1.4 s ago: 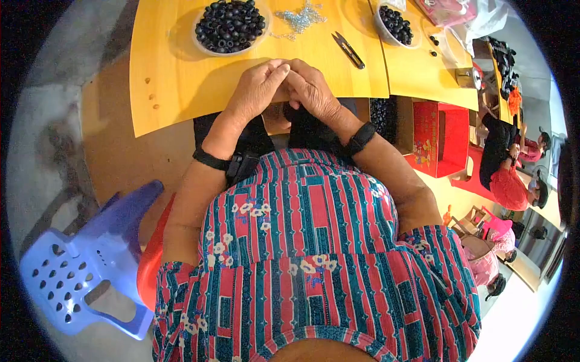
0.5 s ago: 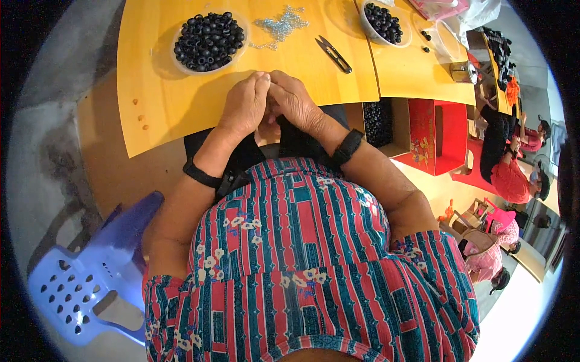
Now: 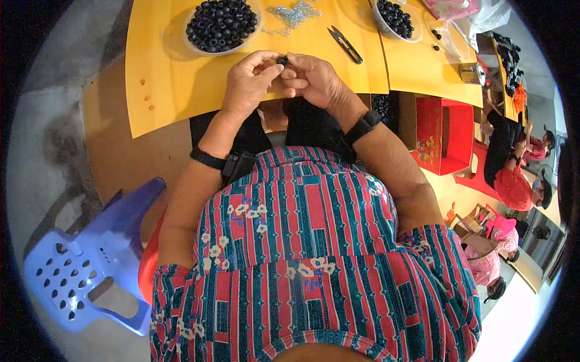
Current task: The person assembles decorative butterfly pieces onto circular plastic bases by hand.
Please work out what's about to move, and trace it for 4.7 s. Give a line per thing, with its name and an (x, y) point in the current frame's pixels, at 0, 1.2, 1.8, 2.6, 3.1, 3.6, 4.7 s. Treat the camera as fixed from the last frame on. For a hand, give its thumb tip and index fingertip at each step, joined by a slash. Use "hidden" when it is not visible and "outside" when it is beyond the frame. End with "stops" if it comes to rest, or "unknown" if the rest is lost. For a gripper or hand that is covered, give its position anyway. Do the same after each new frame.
left hand: (280, 68)/(279, 62) (280, 69)/(276, 71) (280, 69)/(275, 71) (279, 69)/(276, 75) (279, 71)/(277, 74) (278, 70)/(275, 68) (282, 68)/(284, 59)
right hand: (290, 54)/(283, 64) (284, 59)/(281, 65) (284, 61)/(282, 63) (285, 64)/(283, 64) (284, 65)/(281, 68) (286, 57)/(282, 63) (282, 71)/(276, 75)

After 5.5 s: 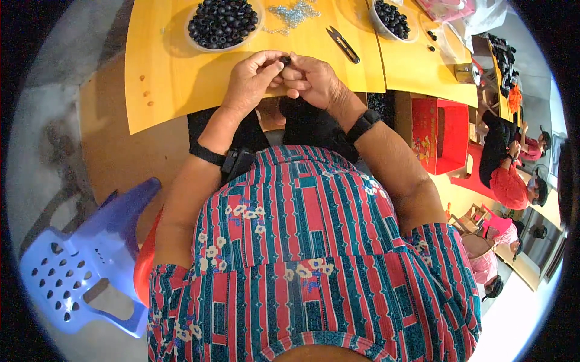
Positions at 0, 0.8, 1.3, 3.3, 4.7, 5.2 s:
left hand: (281, 64)/(284, 59) (275, 62)/(278, 61) (274, 62)/(275, 63) (273, 61)/(276, 64) (269, 56)/(272, 60) (271, 57)/(272, 60)
right hand: (292, 54)/(289, 67) (287, 55)/(282, 68) (280, 62)/(279, 65) (283, 64)/(281, 65) (282, 59)/(277, 62) (284, 59)/(280, 59)

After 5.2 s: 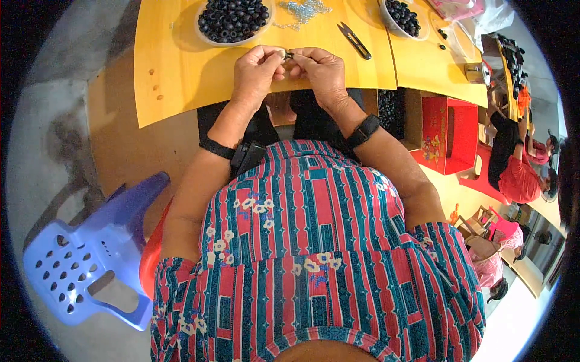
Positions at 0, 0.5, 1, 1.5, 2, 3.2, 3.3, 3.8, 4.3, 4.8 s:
right hand: (296, 55)/(291, 55) (294, 56)/(291, 55) (297, 57)/(291, 55) (294, 53)/(289, 55) (297, 53)/(282, 62) (289, 51)/(281, 64) (289, 51)/(283, 65) stops

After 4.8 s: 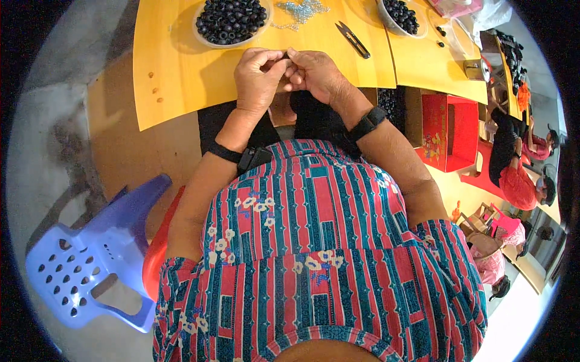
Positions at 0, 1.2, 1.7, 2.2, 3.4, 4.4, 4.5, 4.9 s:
right hand: (291, 51)/(286, 66) (291, 50)/(283, 63) (295, 48)/(290, 61) (294, 48)/(290, 60) (285, 52)/(282, 54) (292, 48)/(287, 52) (292, 47)/(286, 53) (293, 51)/(288, 57)

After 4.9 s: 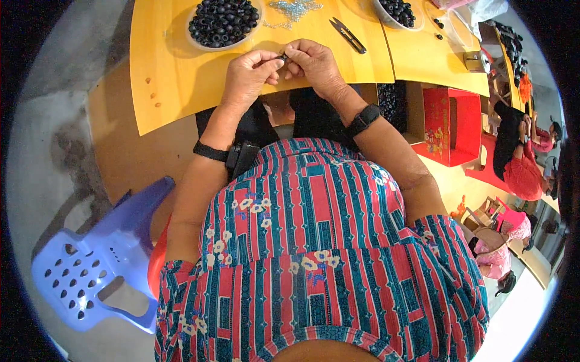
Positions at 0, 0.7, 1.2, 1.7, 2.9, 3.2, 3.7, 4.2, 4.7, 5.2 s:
left hand: (280, 63)/(280, 62) (276, 60)/(278, 59) (275, 60)/(278, 60) (272, 59)/(273, 56) (274, 59)/(277, 55) (279, 60)/(282, 54) (281, 59)/(282, 51) (282, 58)/(283, 50) (279, 58)/(281, 55) (276, 59)/(276, 56)
right hand: (287, 50)/(283, 56) (286, 53)/(284, 54) (284, 52)/(283, 57) (283, 49)/(276, 57) (279, 56)/(272, 66) (276, 64)/(273, 68) (277, 63)/(273, 66) (290, 46)/(288, 58) (289, 48)/(285, 62) (283, 53)/(281, 62)

